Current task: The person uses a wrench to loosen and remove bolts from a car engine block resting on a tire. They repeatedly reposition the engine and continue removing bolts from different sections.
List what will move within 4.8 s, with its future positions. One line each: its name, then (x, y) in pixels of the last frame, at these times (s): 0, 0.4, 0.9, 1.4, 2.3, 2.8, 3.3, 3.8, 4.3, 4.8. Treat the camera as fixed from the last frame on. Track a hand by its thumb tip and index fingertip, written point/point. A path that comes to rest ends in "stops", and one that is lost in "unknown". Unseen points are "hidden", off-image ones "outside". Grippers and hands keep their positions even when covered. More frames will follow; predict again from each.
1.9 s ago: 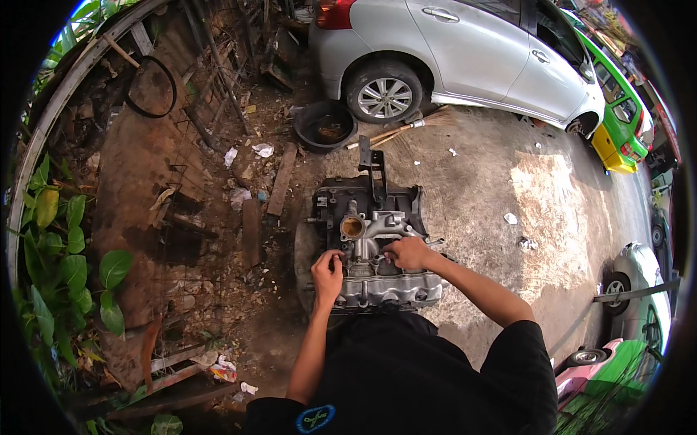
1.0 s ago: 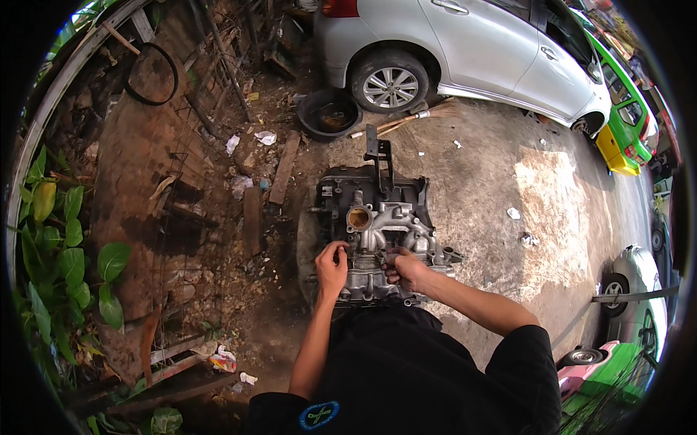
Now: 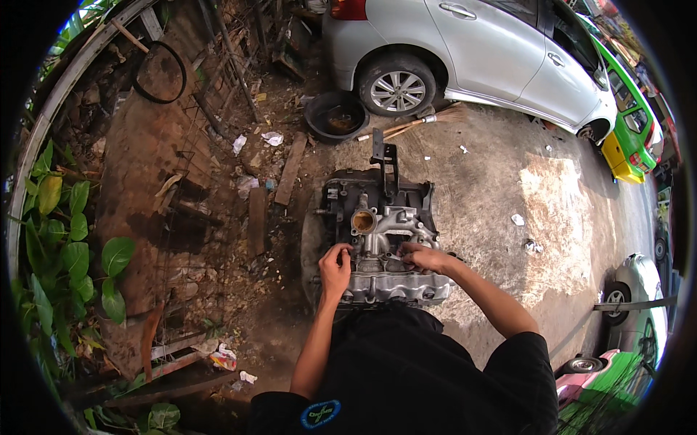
silver combination wrench: (409, 261) (409, 253) (406, 252) (407, 251) (410, 255) (402, 273) (413, 282) (408, 272) (416, 257) (413, 256)
right hand: (404, 258)/(398, 255) (398, 251)/(398, 251) (398, 250)/(394, 249) (397, 251)/(393, 249) (401, 256)/(395, 247) (389, 264)/(391, 256) (400, 266)/(403, 257) (396, 259)/(395, 254) (401, 256)/(397, 244) (403, 257)/(394, 246)

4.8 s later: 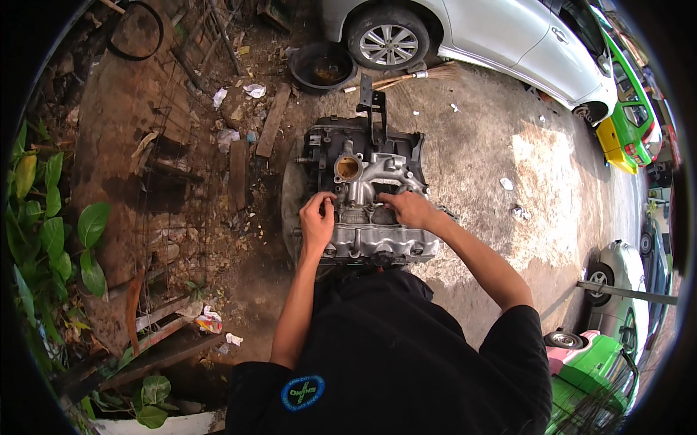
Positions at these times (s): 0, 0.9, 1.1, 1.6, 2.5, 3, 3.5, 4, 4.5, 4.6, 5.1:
silver combination wrench: (401, 209) (401, 212) (401, 212) (389, 236) (399, 211) (399, 210) (398, 210) (399, 211) (402, 209) (402, 211) (399, 214)
right hand: (389, 209)/(380, 198) (398, 212)/(381, 198) (394, 211)/(382, 200) (375, 214)/(373, 215) (384, 205)/(383, 202) (389, 208)/(381, 200) (393, 210)/(381, 200) (389, 210)/(381, 201) (392, 208)/(379, 200) (393, 210)/(381, 200) (394, 214)/(383, 203)

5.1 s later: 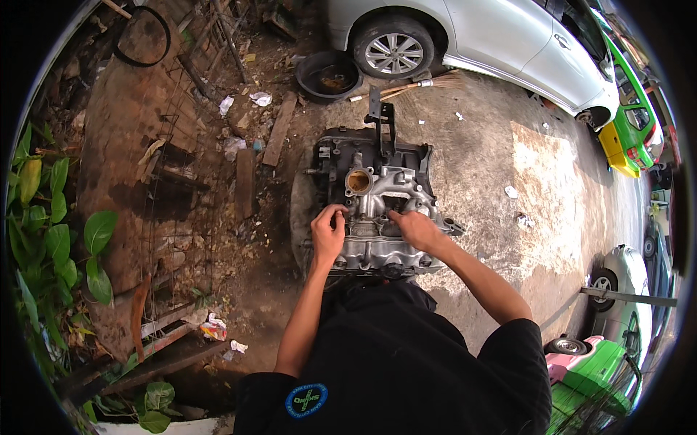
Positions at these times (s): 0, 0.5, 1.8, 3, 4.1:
silver combination wrench: (407, 226) (407, 242) (406, 227) (405, 219) (416, 224)
right hand: (403, 226)/(391, 214) (394, 214)/(390, 220) (387, 220)/(389, 225) (389, 216)/(390, 217) (406, 222)/(403, 218)

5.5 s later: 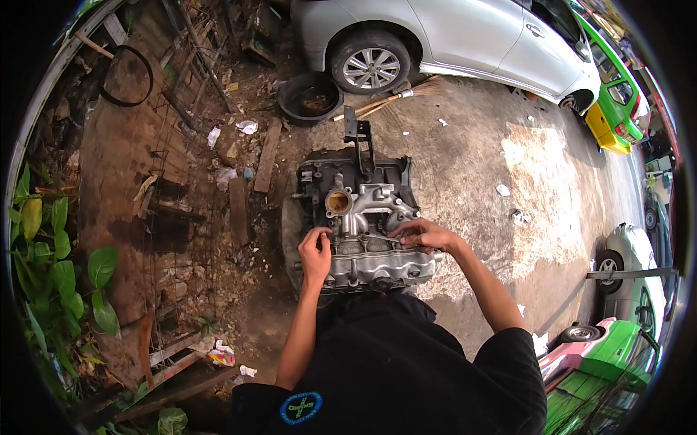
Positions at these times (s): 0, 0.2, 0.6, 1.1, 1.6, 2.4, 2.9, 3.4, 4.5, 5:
silver combination wrench: (401, 241) (399, 231) (401, 228) (402, 230) (396, 226) (373, 256) (397, 242) (402, 233) (406, 236) (399, 245)
right hand: (402, 244)/(391, 237) (400, 234)/(391, 229) (401, 232)/(390, 226) (405, 233)/(394, 224) (406, 235)/(390, 221) (375, 249)/(372, 248) (398, 245)/(398, 239) (399, 236)/(395, 229) (403, 237)/(394, 227) (388, 246)/(387, 245)

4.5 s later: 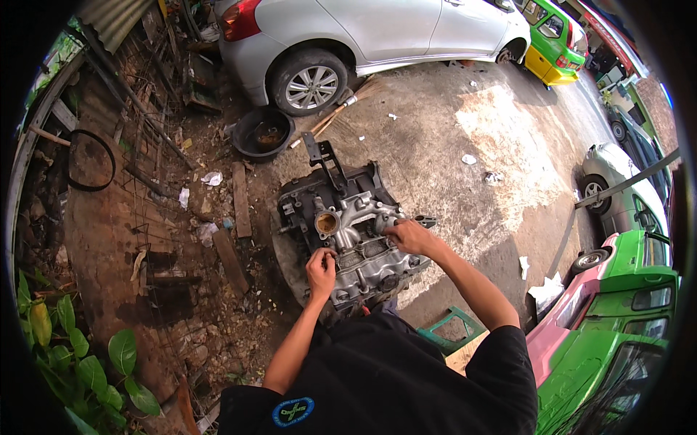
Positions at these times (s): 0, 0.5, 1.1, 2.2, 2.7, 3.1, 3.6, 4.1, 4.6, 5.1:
silver combination wrench: (396, 236) (393, 246) (378, 252) (393, 243) (390, 266) (384, 273) (352, 277) (395, 245) (392, 241) (393, 238)
right hand: (394, 238)/(382, 232) (384, 250)/(382, 250) (375, 240)/(370, 249) (379, 242)/(387, 243) (384, 266)/(381, 255) (377, 270)/(371, 255) (352, 269)/(352, 263) (391, 242)/(393, 241) (377, 240)/(380, 236) (378, 239)/(381, 233)

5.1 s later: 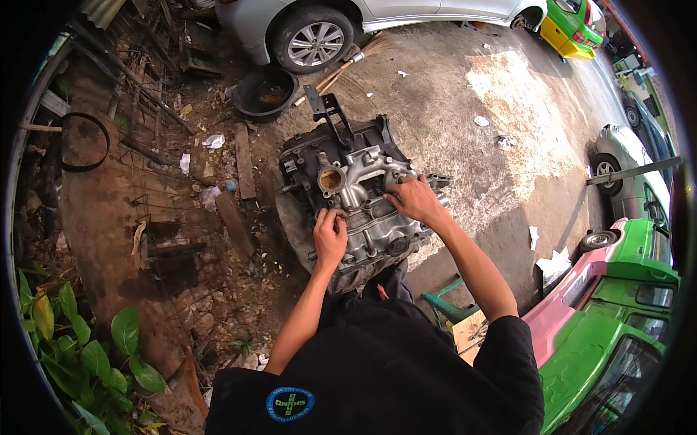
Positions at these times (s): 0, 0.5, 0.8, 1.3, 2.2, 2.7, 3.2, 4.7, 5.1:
silver combination wrench: (403, 198) (373, 236) (359, 237) (410, 202) (399, 196) (391, 216) (355, 225) (399, 194) (395, 195)
right hand: (387, 198)/(390, 192) (365, 219)/(366, 227) (360, 218)/(355, 224) (394, 198)/(397, 196) (384, 199)/(390, 196) (376, 214)/(385, 221) (361, 211)/(352, 215) (386, 192)/(395, 193) (382, 193)/(390, 194)

